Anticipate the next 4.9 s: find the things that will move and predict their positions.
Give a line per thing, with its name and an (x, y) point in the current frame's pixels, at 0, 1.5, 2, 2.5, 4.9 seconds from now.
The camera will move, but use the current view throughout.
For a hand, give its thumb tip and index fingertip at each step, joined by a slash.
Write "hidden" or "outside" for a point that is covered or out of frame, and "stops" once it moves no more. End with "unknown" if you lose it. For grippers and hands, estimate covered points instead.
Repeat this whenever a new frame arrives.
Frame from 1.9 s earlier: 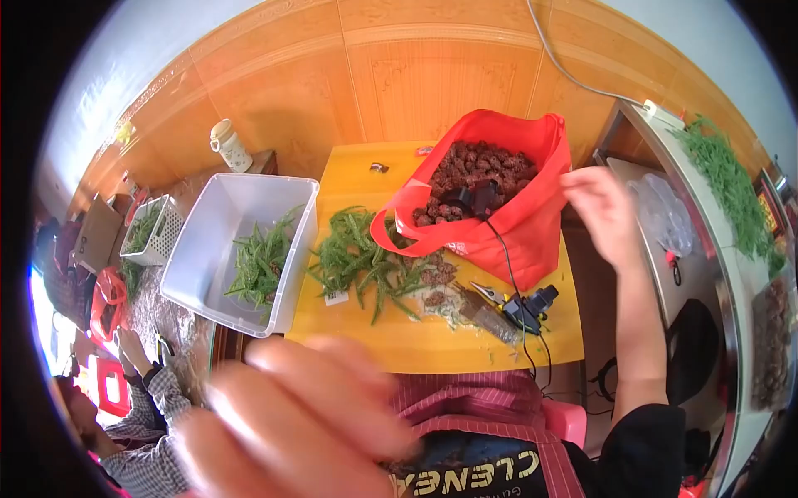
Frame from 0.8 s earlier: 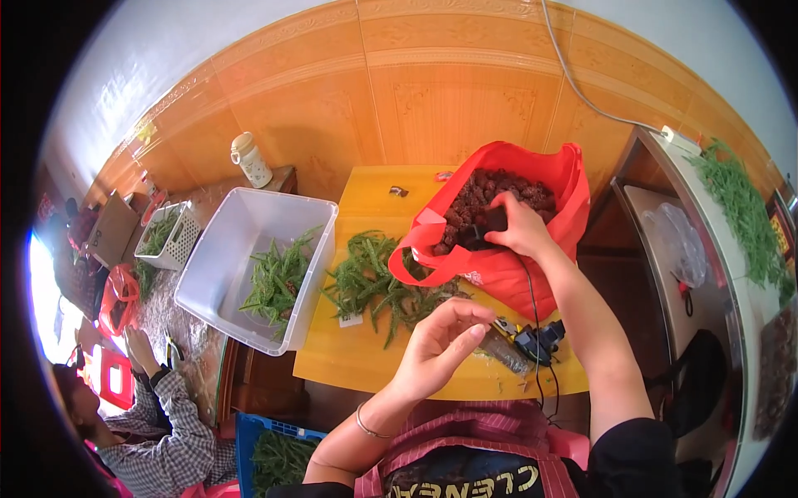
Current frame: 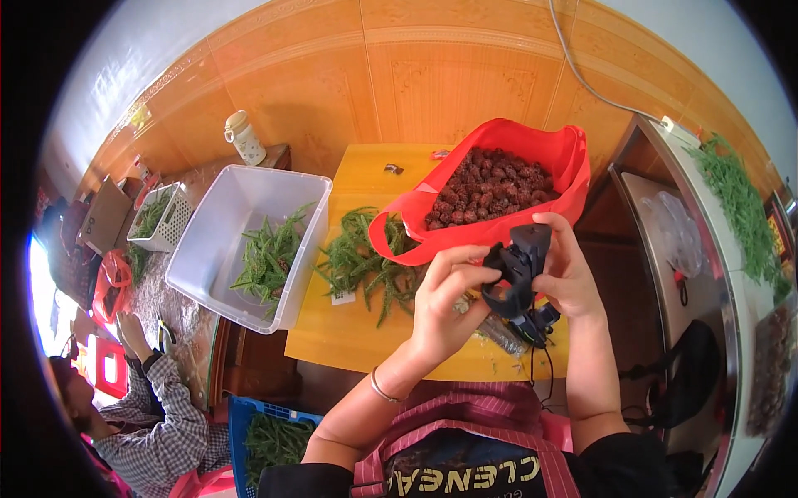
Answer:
black wrist camera with strap and cable: (521, 261) (492, 270) (485, 274) (485, 280) hidden
left hand: (483, 293)/(495, 272) (450, 268)/(466, 268) (449, 262)/(466, 260) (450, 258)/(478, 256) (717, 343)/(699, 381)
right hand: (531, 286)/(537, 213) (515, 295)/(521, 255) (507, 306)/(522, 264) (495, 318)/(523, 277) unknown

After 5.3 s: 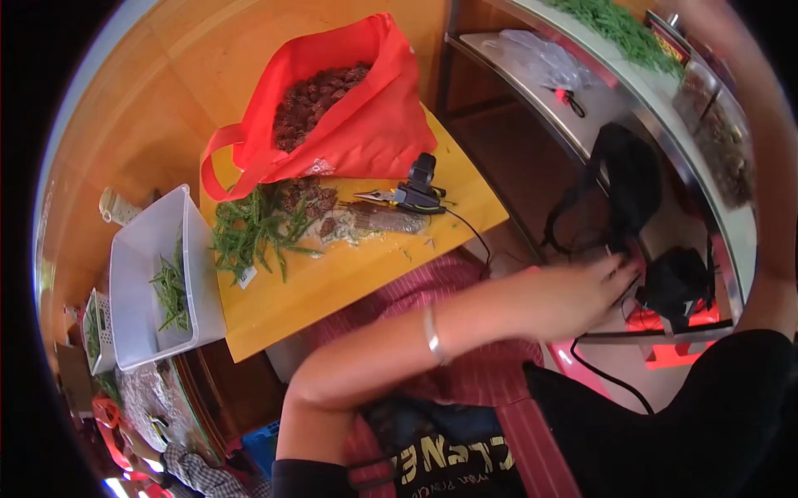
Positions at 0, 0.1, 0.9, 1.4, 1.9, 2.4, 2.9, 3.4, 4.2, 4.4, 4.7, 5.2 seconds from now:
black wrist camera with strap and cable: hidden (477, 141) hidden hidden hidden (200, 470) hidden hidden (257, 138) (250, 146) (213, 160) (176, 174)
left hand: (596, 306)/(607, 275) (503, 341)/(517, 311) (325, 421)/(329, 411) (310, 440)/(314, 429) (281, 467)/(286, 454) (215, 485)/(217, 462) unknown
right hand: outside (536, 150)/(508, 158) (563, 334)/(549, 332) (584, 350)/(571, 349) (556, 348)/(547, 350) (546, 344)/(541, 345) outside unknown

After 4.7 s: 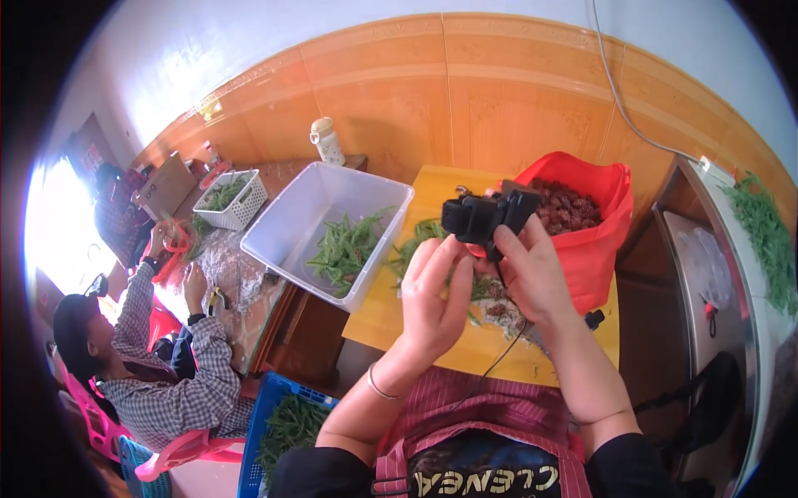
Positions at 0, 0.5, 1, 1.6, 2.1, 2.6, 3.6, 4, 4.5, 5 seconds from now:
black wrist camera with strap and cable: (494, 214) (473, 206) (460, 146) (428, 230) (435, 259) (436, 257) (422, 348) (432, 356) (424, 356) (428, 341)
left hand: (460, 261)/(465, 235) (437, 197)/(432, 145) (441, 91)/(364, 39) (490, 78)/(472, 38) (550, 141)/(557, 117) (548, 112)/(544, 109) (550, 374)/(544, 366) (545, 389)/(541, 380) (551, 417)/(553, 399) (579, 359)/(578, 349)
right hand: (496, 229)/(494, 196) (476, 226)/(477, 208) (468, 166)/(461, 160) (430, 246)/(430, 226) (444, 273)/(428, 248) (442, 273)/(425, 253) (438, 286)/(430, 303) (419, 329)/(422, 334) (421, 331)/(409, 315) (435, 336)/(419, 307)

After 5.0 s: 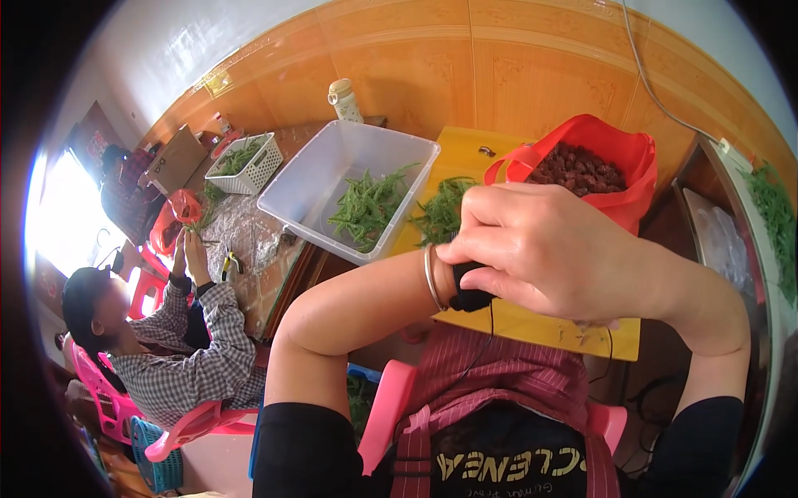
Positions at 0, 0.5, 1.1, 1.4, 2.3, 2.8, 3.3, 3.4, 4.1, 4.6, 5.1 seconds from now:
black wrist camera with strap and cable: (471, 289) (452, 272) (460, 269) (467, 332) (542, 297) (556, 293) (567, 305) (555, 309) (562, 315) (564, 332) (538, 325)
black wrist camera with strap and cable: (608, 294) (608, 294) (608, 294) (608, 294) (643, 247) (680, 225) (697, 204) (681, 203) (672, 208) (665, 254) (662, 262)
left hand: (613, 318)/(611, 308) (603, 248)/(597, 241) (582, 259)/(581, 253) (570, 286)/(571, 279) (647, 240)/(644, 234) (666, 230)/(674, 213) (664, 220)/(655, 151) (653, 205)/(642, 163) (650, 208)/(658, 208) (644, 248)/(656, 242) (627, 265)/(631, 265)
right hand: (479, 284)/(461, 252) (455, 285)/(466, 227) (493, 293)/(492, 230) (627, 284)/(619, 266) (653, 256)/(652, 246) (648, 211)/(665, 173) (712, 181)/(701, 149) (720, 184)/(702, 146) (682, 148)/(721, 137) (634, 100)/(644, 83) (591, 149)/(598, 150)

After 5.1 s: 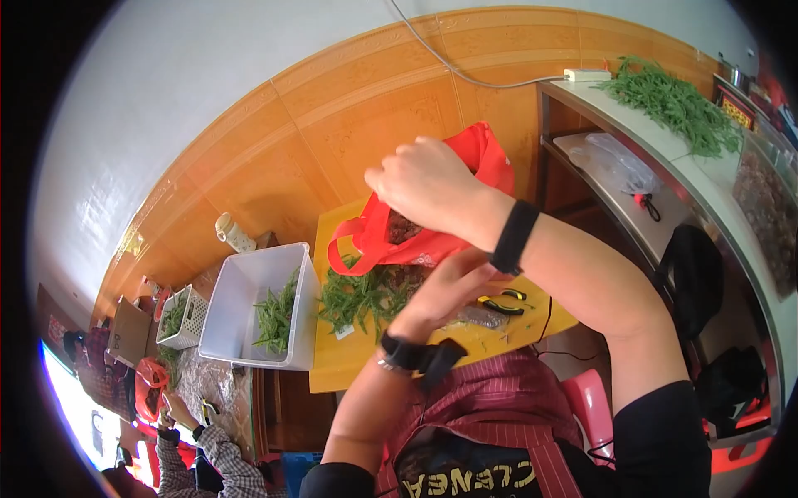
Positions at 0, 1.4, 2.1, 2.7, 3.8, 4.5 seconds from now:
black wrist camera with strap and cable: (426, 357) (372, 320) (386, 366) (434, 375) (419, 368) (385, 366)
black wrist camera with strap and cable: (509, 243) (503, 274) (517, 257) (514, 270) hidden (478, 373)
left hand: (483, 263)/(493, 259) (508, 250)/(513, 233) (457, 251)/(426, 215) (514, 278)/(514, 254) (540, 303)/(542, 266) (401, 259)/(399, 247)
right hand: (389, 191)/(398, 186) (442, 316)/(440, 301) (380, 181)/(378, 173) (392, 178)/(393, 171) (440, 272)/(447, 256) (389, 380)/(386, 357)

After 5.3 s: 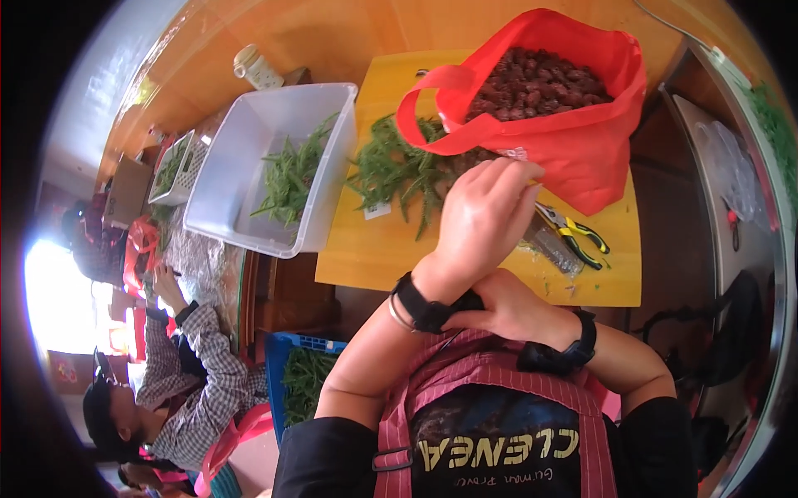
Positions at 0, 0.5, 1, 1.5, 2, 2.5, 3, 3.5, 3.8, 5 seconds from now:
black wrist camera with strap and cable: (439, 306) (415, 304) (371, 348) (312, 371) (306, 385) (314, 482) (380, 322) (396, 324) (414, 313) (426, 322)
black wrist camera with strap and cable: (561, 352) (591, 357) (624, 329) (614, 316) (629, 313) (627, 304) (609, 282) (576, 266) (590, 267) (588, 311)
small brown pine cone: (487, 215) (487, 215) (487, 215) (487, 215) (487, 215) (487, 215) (487, 215) (490, 216) (495, 204) (505, 228)
left hand: (528, 188)/(536, 175) (516, 203)/(517, 193) (449, 293)/(451, 267) (378, 338)/(378, 327) (389, 358)/(390, 339) (375, 490)/(389, 478) (438, 221)/(440, 212) (458, 232)/(459, 221) (476, 222)/(472, 206) (501, 242)/(496, 222)
right hand: (444, 328)/(440, 296) (480, 306)/(492, 289) (561, 270)/(563, 245) (554, 263)/(555, 234) (558, 267)/(558, 241) (549, 290)/(539, 266) (530, 232)/(528, 216) (512, 217)/(512, 206) (517, 213)/(516, 203) (511, 245)/(508, 216)

